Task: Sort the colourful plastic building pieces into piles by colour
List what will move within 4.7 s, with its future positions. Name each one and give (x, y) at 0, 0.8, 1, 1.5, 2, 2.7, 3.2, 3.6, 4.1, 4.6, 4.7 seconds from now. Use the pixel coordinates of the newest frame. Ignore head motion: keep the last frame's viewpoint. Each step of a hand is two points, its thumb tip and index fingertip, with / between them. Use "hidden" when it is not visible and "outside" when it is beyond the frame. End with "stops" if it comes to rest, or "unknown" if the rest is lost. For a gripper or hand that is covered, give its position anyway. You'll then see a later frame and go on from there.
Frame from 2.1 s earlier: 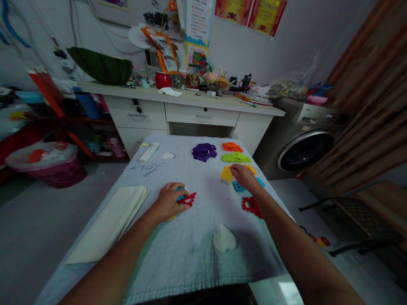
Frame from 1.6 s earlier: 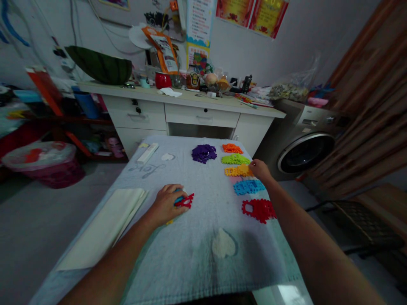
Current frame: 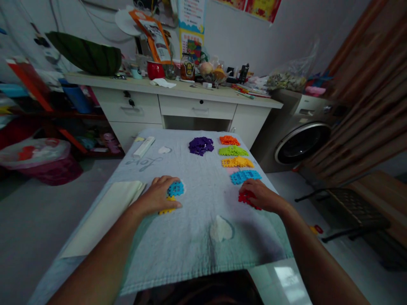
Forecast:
blue square piece: (176, 189) (183, 187) (184, 186) (211, 178) (254, 173) hidden hidden hidden hidden hidden hidden
yellow square window piece: (168, 208) (173, 198) (174, 197) (177, 193) (177, 194) (179, 194) (183, 191) (211, 170) (242, 159) hidden hidden
left hand: (178, 205)/(180, 182) (176, 207)/(182, 178) (176, 206)/(182, 177) (183, 200)/(182, 179) (178, 202)/(184, 185) (173, 203)/(182, 183) (180, 200)/(184, 175) (180, 199)/(182, 176) (179, 200)/(185, 181) (180, 193)/(183, 181) (180, 192)/(181, 180)
right hand: (251, 198)/(241, 196) (199, 199)/(195, 187) (187, 194)/(184, 182) (214, 183)/(210, 173) (251, 174)/(254, 170) (227, 176)/(227, 170) (187, 198)/(180, 186) (213, 175)/(211, 165) (243, 161)/(243, 154) (193, 190)/(194, 181) (193, 190)/(194, 181)

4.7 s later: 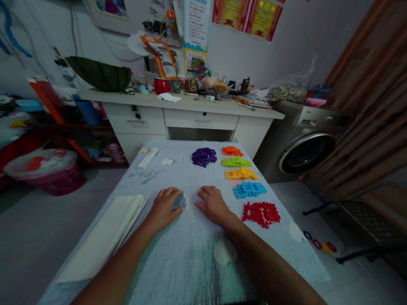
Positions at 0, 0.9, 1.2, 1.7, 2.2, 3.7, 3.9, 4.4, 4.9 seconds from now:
bunch of red plastic pieces: (261, 213) (261, 213) (261, 213) (253, 212) (241, 211) (204, 197) (201, 196) (198, 194) (198, 194)
left hand: (182, 207)/(184, 194) (182, 207)/(183, 196) (182, 207)/(182, 196) (181, 207)/(182, 196) (182, 207)/(182, 197) (200, 224)/(207, 202) (198, 215)/(199, 196) (192, 208)/(191, 186) (198, 211)/(200, 196)
right hand: (196, 204)/(197, 195) (205, 201)/(204, 191) (256, 193)/(257, 188) (248, 212)/(257, 200) (238, 214)/(242, 206) (230, 231)/(233, 206) (230, 224)/(226, 210) (213, 197)/(204, 184) (248, 184)/(260, 178)

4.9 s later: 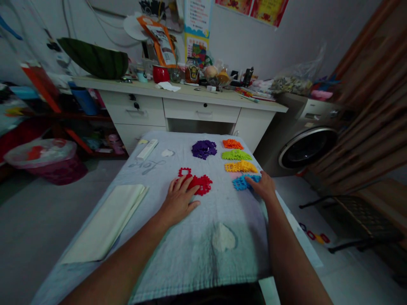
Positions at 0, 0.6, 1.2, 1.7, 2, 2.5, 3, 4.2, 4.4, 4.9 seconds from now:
bunch of blue plastic pieces: (245, 181) (236, 181) (234, 180) (194, 183) (199, 183) (200, 183) (193, 181) (195, 178) (192, 178) (187, 179)
left hand: (197, 201)/(199, 188) (192, 197)/(192, 184) (191, 198)/(192, 185) (194, 200)/(188, 173) (189, 189)/(189, 179) (182, 186)/(185, 183) (175, 178)/(174, 176) (189, 197)/(193, 182) (186, 193)/(189, 179) (178, 183)/(177, 174)
right hand: (248, 177)/(259, 172) (234, 187)/(239, 172) (234, 186)/(234, 173) (199, 186)/(197, 166) (209, 185)/(208, 169) (218, 186)/(216, 173) (204, 174)/(204, 165) (204, 180)/(206, 165) (199, 186)/(198, 173) (199, 189)/(194, 183)

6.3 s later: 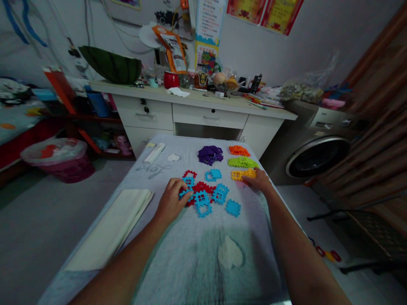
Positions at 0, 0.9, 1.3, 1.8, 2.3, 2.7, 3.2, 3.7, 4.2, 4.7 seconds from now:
bunch of yellow plastic pieces: (243, 175) (228, 177) (207, 180) (198, 189) (206, 198) (202, 193) (200, 190) (201, 190) (199, 187) (208, 183)
left hand: (190, 192)/(187, 192) (194, 201)/(193, 188) (195, 202)/(191, 184) (197, 201)/(195, 188) (196, 199)/(200, 202) (190, 197)/(191, 186) (187, 195)/(190, 188) (192, 201)/(196, 192) (188, 195)/(189, 184) (193, 198)/(187, 184)
right hand: (243, 176)/(254, 169) (229, 184)/(231, 176) (208, 187)/(208, 176) (208, 191)/(206, 179) (225, 184)/(219, 181) (207, 199)/(203, 195) (212, 193)/(208, 194) (220, 189)/(215, 190) (208, 196)/(206, 190) (228, 172)/(229, 168)

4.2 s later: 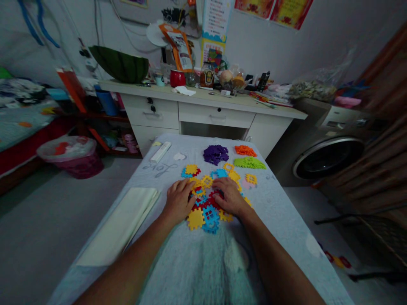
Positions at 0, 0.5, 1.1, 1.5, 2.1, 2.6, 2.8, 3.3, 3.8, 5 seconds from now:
bunch of yellow plastic pieces: (207, 190) (218, 185) stops
bunch of green plastic pieces: (249, 164) (249, 164) (243, 163) (242, 165) (234, 186) (231, 188) (231, 187) (223, 190) (216, 186) (225, 188)
left hand: (194, 194)/(195, 184) (198, 198)/(193, 183) (198, 198)/(193, 183) (198, 198)/(193, 184) (198, 197)/(193, 184) (198, 198)/(193, 184) (198, 197)/(193, 184) (198, 197)/(193, 184) (193, 195)/(197, 182) (207, 208)/(208, 190)
right hand: (214, 196)/(212, 190) (234, 172)/(235, 169) (245, 170)/(249, 158) (247, 172)/(247, 162) (218, 183)/(218, 173) (226, 169)/(232, 161) (231, 171)/(231, 165) (225, 180)/(217, 173) (223, 169)/(222, 163) (239, 179)/(238, 172)

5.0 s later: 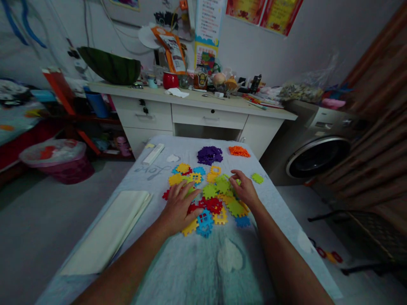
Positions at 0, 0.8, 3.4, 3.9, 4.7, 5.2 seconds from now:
bunch of green plastic pieces: (218, 189) (220, 188) (210, 181) stops
bunch of purple plastic pieces: (210, 155) (210, 155) (207, 155) (208, 161) (202, 181) (203, 180)
left hand: (200, 209)/(201, 192) (208, 210)/(206, 195) (188, 191)/(185, 181) stops
right hand: (232, 179)/(231, 172) (251, 181)/(256, 176) (202, 153)/(211, 146) (215, 161)/(215, 154) (199, 158)/(209, 145) (208, 165)/(208, 162)

